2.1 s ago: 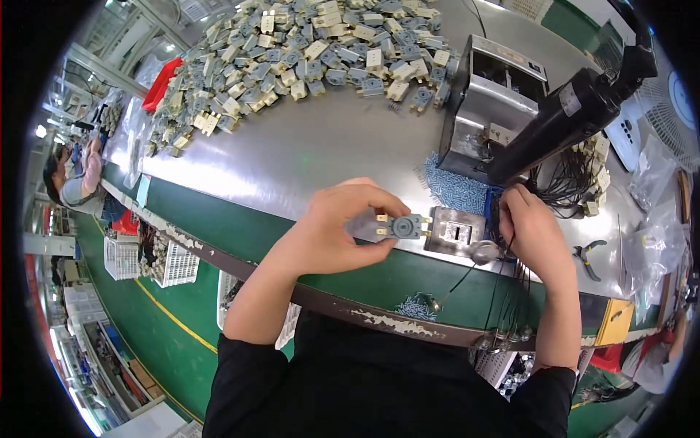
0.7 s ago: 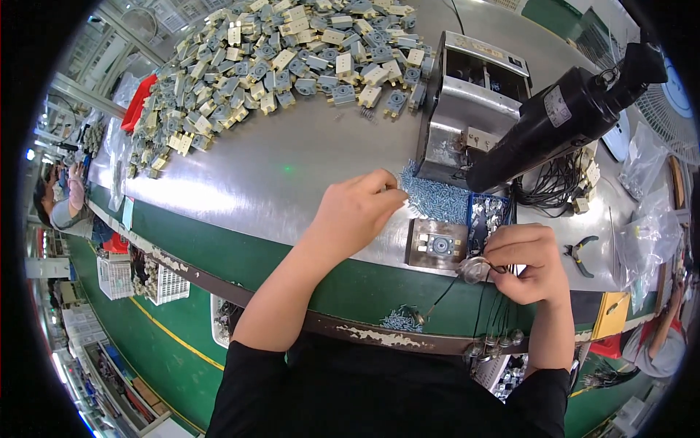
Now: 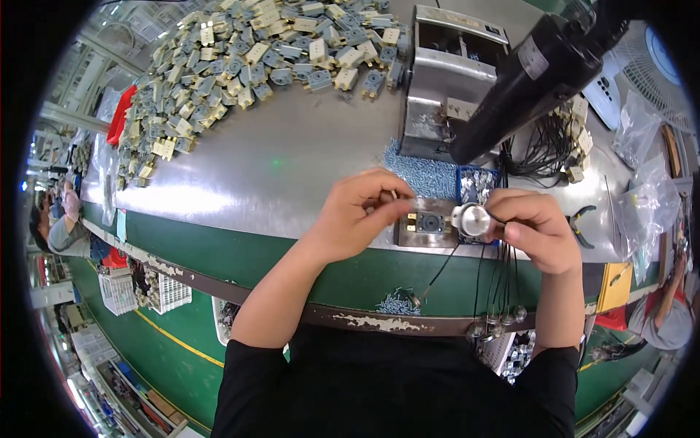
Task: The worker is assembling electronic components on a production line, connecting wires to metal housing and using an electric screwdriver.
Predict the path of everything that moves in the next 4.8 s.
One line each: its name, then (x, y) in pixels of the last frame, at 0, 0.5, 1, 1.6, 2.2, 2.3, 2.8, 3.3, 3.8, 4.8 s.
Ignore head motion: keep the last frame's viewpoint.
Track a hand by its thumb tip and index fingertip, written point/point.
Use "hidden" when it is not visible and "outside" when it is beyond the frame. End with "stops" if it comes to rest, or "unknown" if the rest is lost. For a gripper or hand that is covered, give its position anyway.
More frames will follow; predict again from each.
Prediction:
black electric screwdriver: (525, 83) (525, 83) (525, 83) (525, 83) (525, 83) (525, 83) (525, 83) (525, 83) (525, 83) (537, 65)
round metal housing with black wire: (474, 220) (486, 212) (422, 213) (433, 223) stops
left hand: (402, 208)/(410, 193) (430, 238)/(430, 218) (424, 232)/(430, 196) (435, 238)/(437, 210) (435, 239)/(438, 214) (433, 240)/(439, 214) (434, 240)/(439, 215) (435, 239)/(436, 214) (435, 239)/(435, 214) (437, 240)/(442, 217)
right hand: (508, 233)/(488, 238) (508, 224)/(487, 230) (458, 222)/(455, 216) (464, 225)/(463, 220) (463, 220)/(460, 215) (465, 214)/(461, 209) (465, 208)/(459, 196) (458, 226)/(453, 210) (453, 221)/(448, 205) (607, 77)/(495, 20)

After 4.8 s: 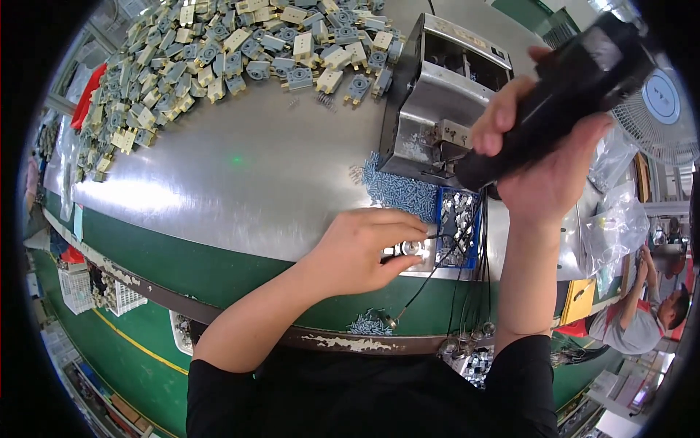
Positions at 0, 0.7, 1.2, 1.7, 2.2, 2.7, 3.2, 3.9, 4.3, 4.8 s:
black electric screwdriver: (556, 104) (563, 98) (558, 95) (559, 200) (549, 223) (537, 253) (590, 147) (566, 101) (563, 101) (571, 104)
right hand: (625, 135)/(517, 47) (635, 129)/(535, 43) (636, 129)/(528, 39) (641, 246)/(523, 93) (601, 293)/(511, 124) (575, 340)/(512, 200) (671, 200)/(591, 64) (636, 136)/(539, 44) (626, 139)/(531, 46) (641, 144)/(545, 41)

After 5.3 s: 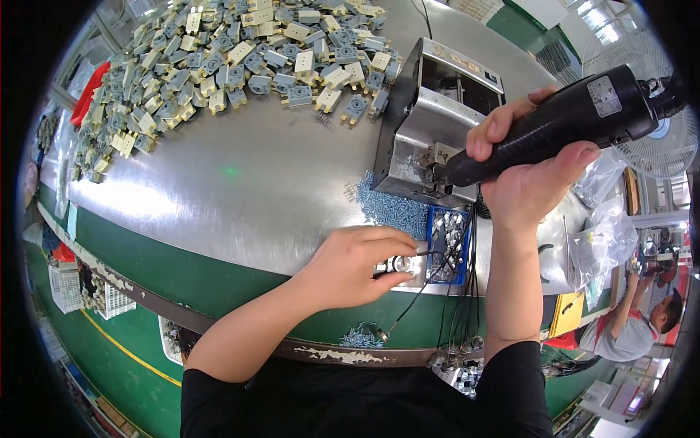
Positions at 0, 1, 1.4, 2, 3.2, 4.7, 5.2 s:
black electric screwdriver: (550, 124) (502, 235) (495, 256) (545, 190) (524, 152) stops
grey and cream thermostat body: (390, 265) (392, 265) (390, 265) (397, 265) (379, 280) hidden hidden
round metal housing with black wire: (383, 336) (383, 336) (383, 336) (383, 336) (383, 336) (369, 262) (392, 270)
left hand: (405, 277)/(409, 255) (406, 277)/(406, 252) (405, 276)/(407, 251) (407, 276)/(412, 253) (403, 291)/(394, 266) (380, 271)/(376, 268) (395, 273)/(412, 261)
right hand: (613, 164)/(518, 78) (563, 314)/(464, 161) (540, 343)/(458, 198) (605, 229)/(516, 102) (413, 284)/(420, 267) (414, 275)/(409, 269) (427, 275)/(427, 270)

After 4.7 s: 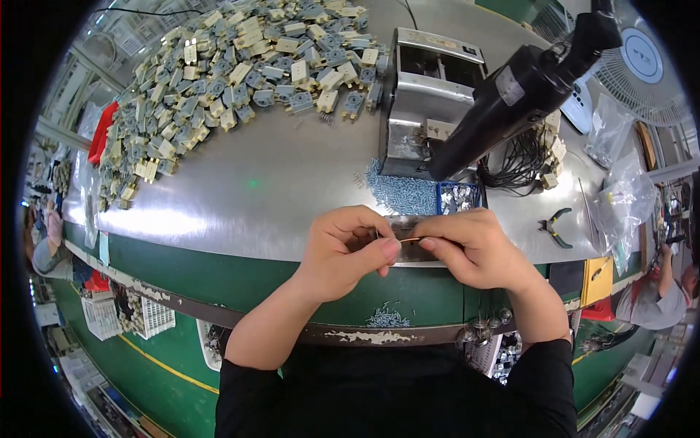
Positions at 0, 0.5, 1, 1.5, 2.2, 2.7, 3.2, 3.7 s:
round metal housing with black wire: (385, 240) (407, 245) (407, 270) (401, 255) (397, 222) (409, 244) (408, 243) (401, 223)
left hand: (391, 243)/(388, 242) (405, 244)/(423, 233) (404, 289)/(415, 257) (410, 271)/(390, 255) (394, 226)/(395, 211) (415, 253)/(421, 247) (408, 249)/(419, 236) (404, 237)/(411, 223)
right hand: (424, 244)/(418, 239) (436, 242)/(435, 238) (432, 267)/(437, 258) (423, 251)/(436, 250) (428, 244)/(415, 220) (435, 260)/(418, 237) (439, 247)/(413, 232) (426, 242)/(407, 215)

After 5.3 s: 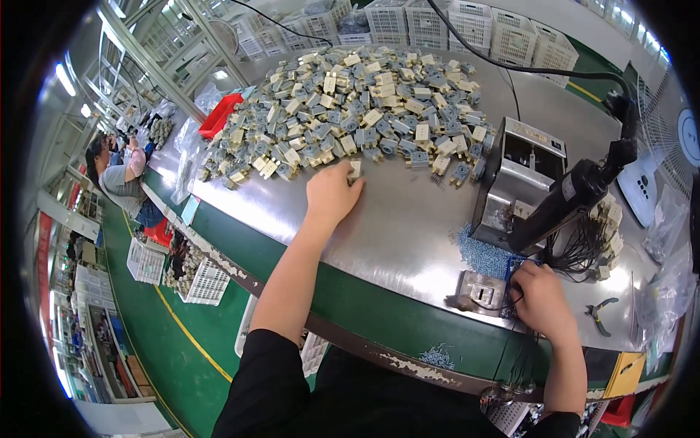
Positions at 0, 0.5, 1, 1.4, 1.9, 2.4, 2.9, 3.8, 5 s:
grey and cream thermostat body: (354, 170) (400, 229) (427, 257) (482, 293) (481, 292) (481, 292) (481, 292) (478, 292) (475, 293)
round metal housing with black wire: (452, 301) (452, 301) (452, 301) (522, 296) (501, 310) (507, 320) (514, 290) (502, 277) (481, 298)
left hand: (361, 182)/(349, 170) (393, 240)/(402, 196) (429, 273)/(435, 243) (476, 308)/(487, 287) (438, 248)/(447, 236) (458, 268)/(464, 263) (451, 254)/(465, 247) (479, 308)/(481, 288) (480, 308)/(489, 288)
right hand: (517, 296)/(517, 284) (524, 289)/(520, 281) (516, 285)/(516, 276) (531, 294)/(535, 288) (533, 314)/(527, 312) (528, 327)/(525, 322) (530, 311)/(525, 306) (520, 295)/(515, 287) (507, 303)/(501, 294)

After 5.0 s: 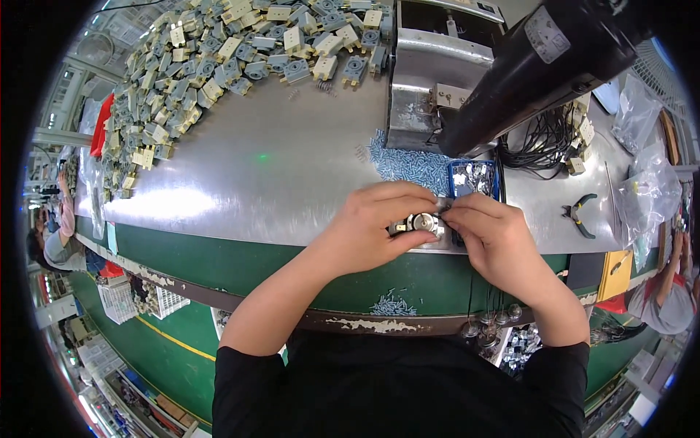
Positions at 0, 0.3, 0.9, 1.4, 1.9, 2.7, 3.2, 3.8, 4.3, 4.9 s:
black electric screwdriver: (530, 74) (530, 74) (530, 74) (530, 74) (530, 74) (570, 40) (558, 33) (570, 144) (555, 182) (534, 232)
right hand: (462, 225)/(451, 216) (469, 215)/(456, 205) (454, 213)/(449, 205) (450, 219)/(448, 207) (450, 213)/(455, 200) unknown

